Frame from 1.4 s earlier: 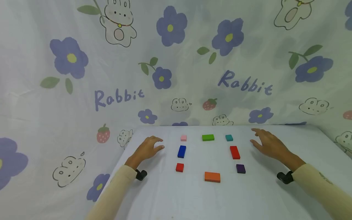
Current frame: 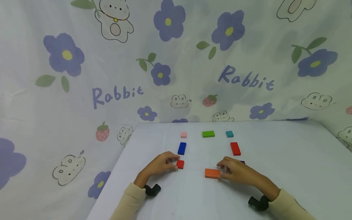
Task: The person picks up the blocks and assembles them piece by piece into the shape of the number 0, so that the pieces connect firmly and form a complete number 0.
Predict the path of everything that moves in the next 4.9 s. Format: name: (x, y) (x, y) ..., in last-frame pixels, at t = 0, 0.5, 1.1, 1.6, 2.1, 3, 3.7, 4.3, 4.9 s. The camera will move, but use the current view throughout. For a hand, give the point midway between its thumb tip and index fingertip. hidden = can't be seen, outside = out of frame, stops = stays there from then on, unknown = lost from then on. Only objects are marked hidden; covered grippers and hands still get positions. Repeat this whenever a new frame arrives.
small red square block: (180, 164) (181, 164) (186, 165) (191, 167) (195, 167) (197, 169) stops
left hand: (173, 165) (174, 166) (180, 167) (183, 169) (188, 170) (190, 173) stops
right hand: (213, 175) (213, 176) (210, 175) (208, 177) stops

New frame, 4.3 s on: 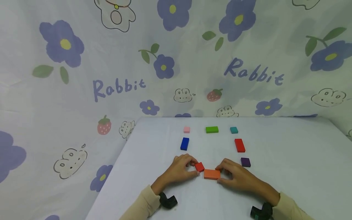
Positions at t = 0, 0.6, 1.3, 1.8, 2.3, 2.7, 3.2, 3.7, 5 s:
small purple square block: (246, 162) (246, 162) (246, 162) (246, 162) (245, 163) (245, 164) (245, 163) (237, 165) (227, 168)
right hand: (211, 178) (212, 176) (233, 159) (244, 161) (244, 165) (243, 166) (243, 165) (235, 167) (225, 172)

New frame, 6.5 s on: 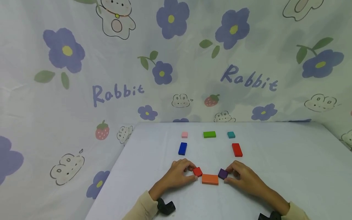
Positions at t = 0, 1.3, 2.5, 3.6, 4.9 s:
right hand: (220, 179) (220, 178) (220, 178) (236, 160) (234, 152)

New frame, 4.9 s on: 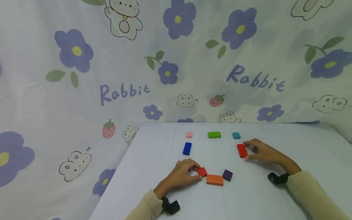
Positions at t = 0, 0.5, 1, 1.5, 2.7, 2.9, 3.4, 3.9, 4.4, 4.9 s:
red rectangular block: (242, 150) (242, 150) (240, 151) (233, 157) (229, 161) stops
right hand: (239, 152) (239, 153) (237, 153) (230, 159) (226, 162) stops

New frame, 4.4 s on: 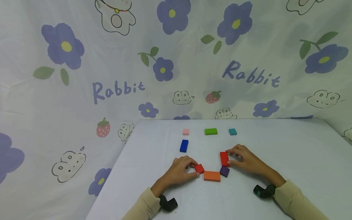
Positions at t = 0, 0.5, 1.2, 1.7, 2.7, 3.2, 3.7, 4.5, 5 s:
left hand: (193, 172) (192, 171) (181, 158) (169, 150) (176, 146) (177, 146) (177, 146) (178, 147) (185, 147)

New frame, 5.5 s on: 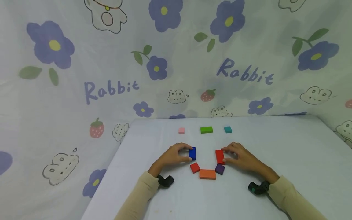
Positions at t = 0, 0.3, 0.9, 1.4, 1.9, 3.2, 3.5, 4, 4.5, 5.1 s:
left hand: (186, 155) (187, 156) (187, 155) (187, 156) (187, 156) (187, 156) (187, 156) (187, 156) (186, 153) (173, 138)

